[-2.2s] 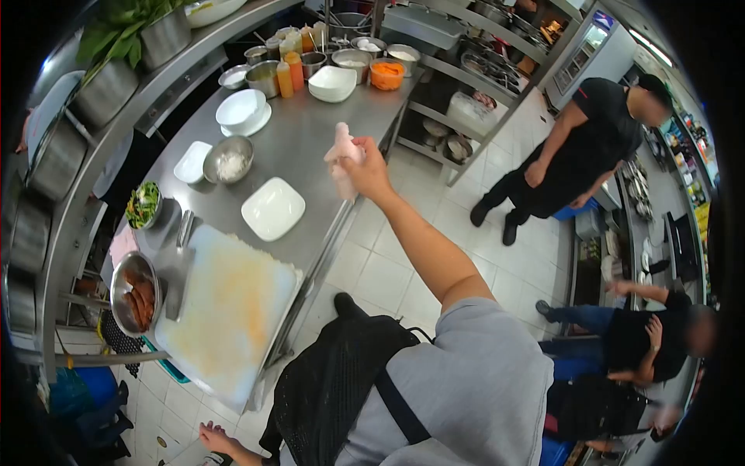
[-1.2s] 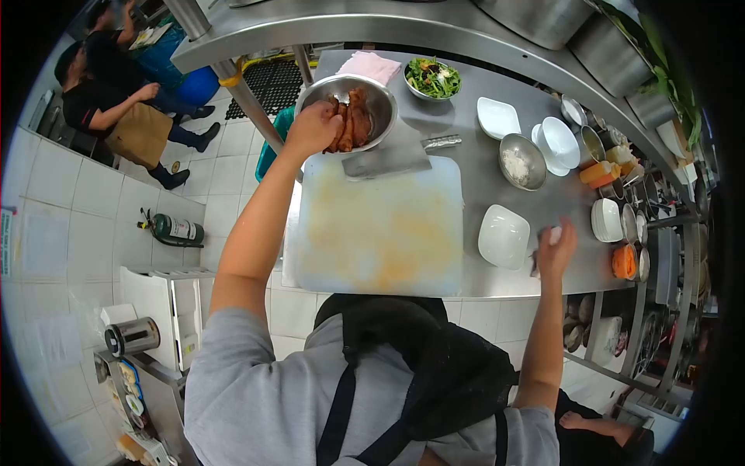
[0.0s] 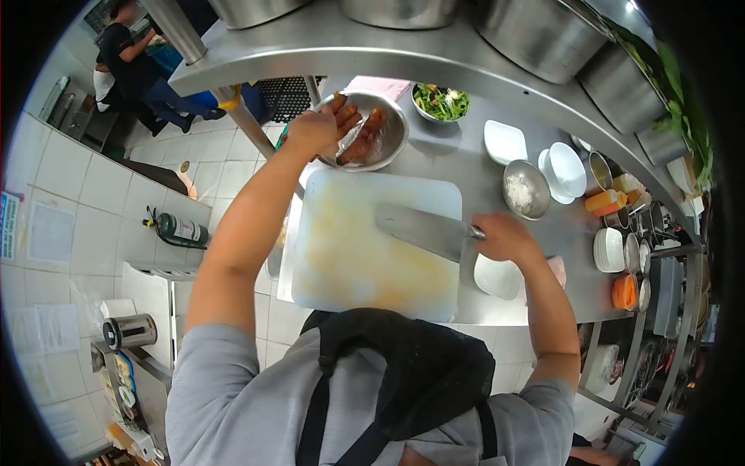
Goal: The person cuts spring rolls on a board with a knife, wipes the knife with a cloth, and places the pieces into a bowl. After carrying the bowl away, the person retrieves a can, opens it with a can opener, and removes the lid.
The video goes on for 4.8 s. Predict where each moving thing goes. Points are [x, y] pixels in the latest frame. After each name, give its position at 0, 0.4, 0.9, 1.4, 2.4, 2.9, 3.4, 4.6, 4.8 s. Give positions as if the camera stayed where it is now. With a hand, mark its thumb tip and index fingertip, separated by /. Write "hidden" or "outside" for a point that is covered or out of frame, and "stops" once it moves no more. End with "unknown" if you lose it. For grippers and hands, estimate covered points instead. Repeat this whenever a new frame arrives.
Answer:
pink cloth: [556, 270] [556, 270] [556, 270] [556, 270] [564, 297] [566, 308] [577, 330] [565, 323] [574, 314]
steel cleaver: [433, 233] [479, 270] [461, 265] [511, 274] [583, 331] [598, 332] [590, 320] [583, 342] [611, 343]
bunch of fried spring rolls: [339, 119] [390, 243] [386, 236] [382, 241] [378, 247] stops
left hand: [325, 142]/[319, 111] [372, 270]/[381, 228] [392, 264]/[374, 211] [416, 253]/[413, 211] [566, 289]/[564, 278] [580, 314]/[585, 288] [586, 338]/[596, 327] [589, 306]/[584, 300] [592, 299]/[589, 291]
right hand: [483, 239]/[480, 230] [508, 308]/[513, 297] [480, 305]/[490, 298] [501, 324]/[504, 323] [570, 364]/[568, 369] [580, 361]/[577, 362] [569, 344]/[567, 345] [562, 377]/[566, 374] [581, 369]/[584, 369]

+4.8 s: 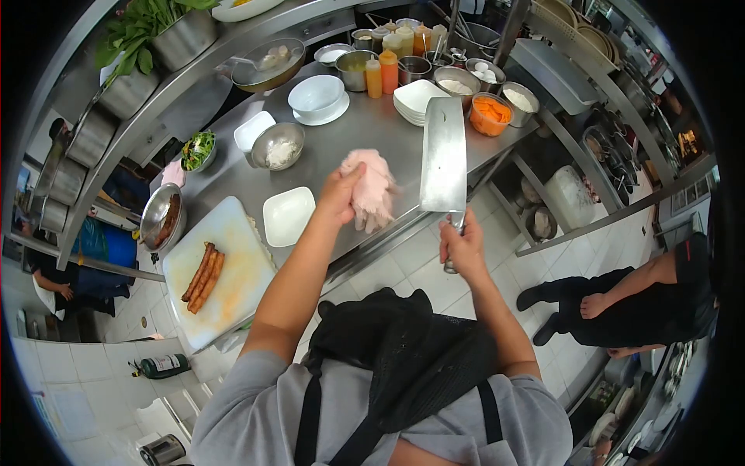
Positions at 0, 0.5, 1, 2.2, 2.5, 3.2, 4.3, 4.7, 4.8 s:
pink cloth: [370, 188] [397, 176] [350, 165] [359, 187] [356, 186] [349, 196] stops
steel cleaver: [445, 167] [396, 157] [407, 188] [437, 186] [426, 189] [254, 252] [199, 289] stops
left hand: [362, 158]/[367, 155] [378, 154]/[398, 150] [362, 139]/[378, 132] [373, 181]/[366, 167] [372, 196]/[362, 171] [195, 291]/[176, 274] [201, 295]/[188, 277] stops
right hand: [440, 223]/[446, 221] [414, 223]/[417, 192] [448, 240]/[436, 218] [452, 218]/[453, 230] [444, 222]/[445, 233] [283, 268]/[292, 262] [212, 305]/[214, 300] stops

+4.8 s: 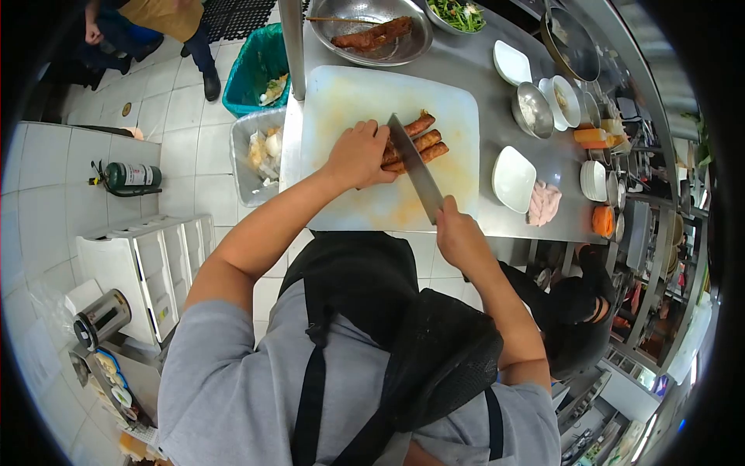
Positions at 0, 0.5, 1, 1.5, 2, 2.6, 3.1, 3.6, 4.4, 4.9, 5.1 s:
steel cleaver: [418, 174] [413, 173] [414, 173] [419, 170] [421, 187] [398, 194] [384, 177] [441, 158] [457, 164] [454, 172] [448, 165]
bunch of fried spring rolls: [402, 148] [402, 149] [396, 154] [400, 150] [393, 156] [391, 155] [387, 153] [384, 157] [403, 149] [399, 151] [394, 151]
left hand: [390, 170]/[382, 135] [390, 172]/[378, 136] [463, 82]/[452, 49] [394, 167]/[383, 131] [375, 189]/[353, 147] [367, 187]/[357, 151] [367, 187]/[356, 153] [370, 170]/[343, 124] [424, 164]/[415, 116] [416, 164]/[412, 131] [413, 163]/[412, 131]
right hand: [440, 212]/[447, 210] [431, 206]/[439, 203] [430, 201]/[437, 200] [438, 197]/[444, 195] [445, 221]/[454, 220] [422, 228]/[431, 227] [405, 211]/[414, 208] [455, 195]/[462, 195] [475, 198]/[481, 198] [472, 202]/[479, 203] [466, 192]/[472, 193]

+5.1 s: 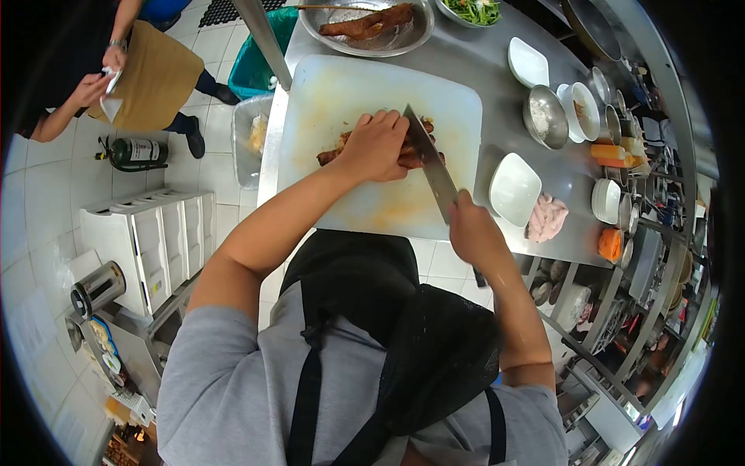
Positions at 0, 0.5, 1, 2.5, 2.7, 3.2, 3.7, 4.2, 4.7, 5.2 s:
steel cleaver: [434, 170] [414, 133] [467, 231] [537, 258] [528, 223] [435, 132] [430, 122] [434, 135] stops
bunch of fried spring rolls: [382, 148] [379, 149] [389, 158] [355, 161] [355, 161] [355, 161] [355, 161] [355, 161] [357, 165] [391, 190]
left hand: [399, 163]/[399, 129] [399, 165]/[397, 129] [425, 126]/[414, 94] [541, 200]/[550, 177] [500, 161]/[501, 131] [320, 192]/[307, 164] [322, 183]/[295, 152] [327, 174]/[312, 153] [351, 194]/[333, 161] [381, 204]/[383, 174]
right hand: [451, 201]/[459, 203] [428, 175]/[436, 171] [477, 252]/[470, 257] [553, 284]/[545, 285] [548, 260]/[539, 250] [447, 186]/[445, 162] [431, 166]/[432, 148] [512, 193]/[516, 187] [385, 176]/[364, 149] [412, 198]/[407, 174]

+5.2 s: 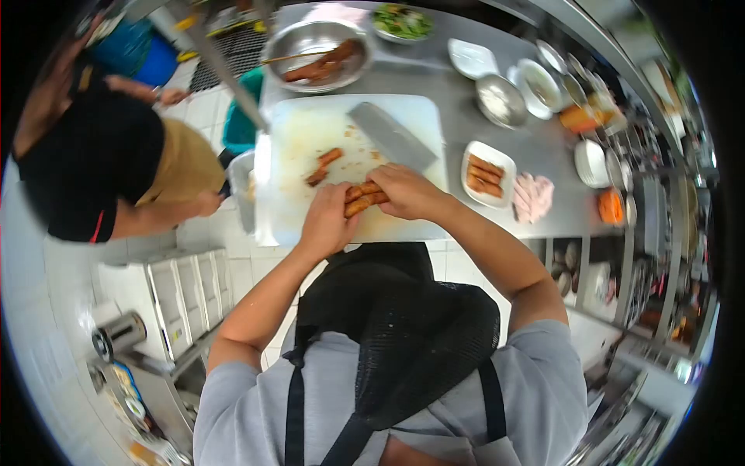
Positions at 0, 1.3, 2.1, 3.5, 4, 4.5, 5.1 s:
bunch of fried spring rolls: [364, 197] [497, 171] [495, 174] [489, 175] [484, 215] [226, 358] [174, 415]
white square bowl: [488, 175] [488, 175] [488, 175] [483, 174] [482, 204] [225, 350] [174, 415]
left hand: [357, 210]/[352, 182] [466, 160]/[456, 120] [357, 175]/[354, 162] [379, 282]/[370, 275] [367, 406]/[368, 408] [391, 401]/[392, 399] [426, 350]/[430, 351]
right hand: [384, 200]/[374, 179] [499, 173]/[503, 143] [383, 165]/[377, 154] [498, 197]/[492, 195] [508, 212]/[500, 208] [237, 340]/[236, 340] [175, 416]/[179, 414]

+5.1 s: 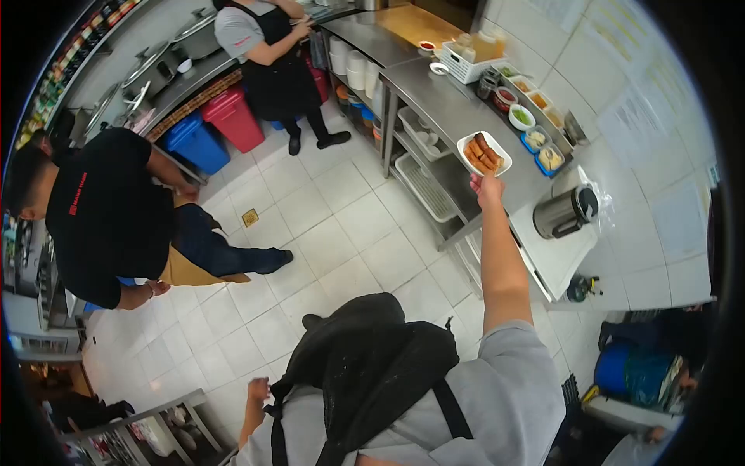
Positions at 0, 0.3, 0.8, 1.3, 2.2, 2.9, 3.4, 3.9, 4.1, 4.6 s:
steel cleaver: hidden hidden hidden outside outside outside outside [459, 457] [467, 457] [465, 459]
bunch of fried spring rolls: [483, 155] [478, 127] [478, 127] [478, 127] hidden hidden hidden hidden hidden hidden
white square bowl: [483, 155] [478, 127] [478, 127] [478, 127] [478, 127] hidden hidden hidden hidden hidden
left hand: [272, 377]/[267, 373] [278, 389]/[272, 385] [268, 289]/[267, 286] [405, 295]/[405, 294] [446, 387]/[446, 384] [509, 426]/[509, 426] [519, 419]/[518, 419] [471, 455]/outside [475, 451]/[476, 462] [511, 449]/[518, 455]
right hand: [486, 167]/[481, 167] [454, 155]/[458, 159] [401, 377]/[406, 383] outside outside outside outside outside/[450, 461] outside/[458, 463] outside

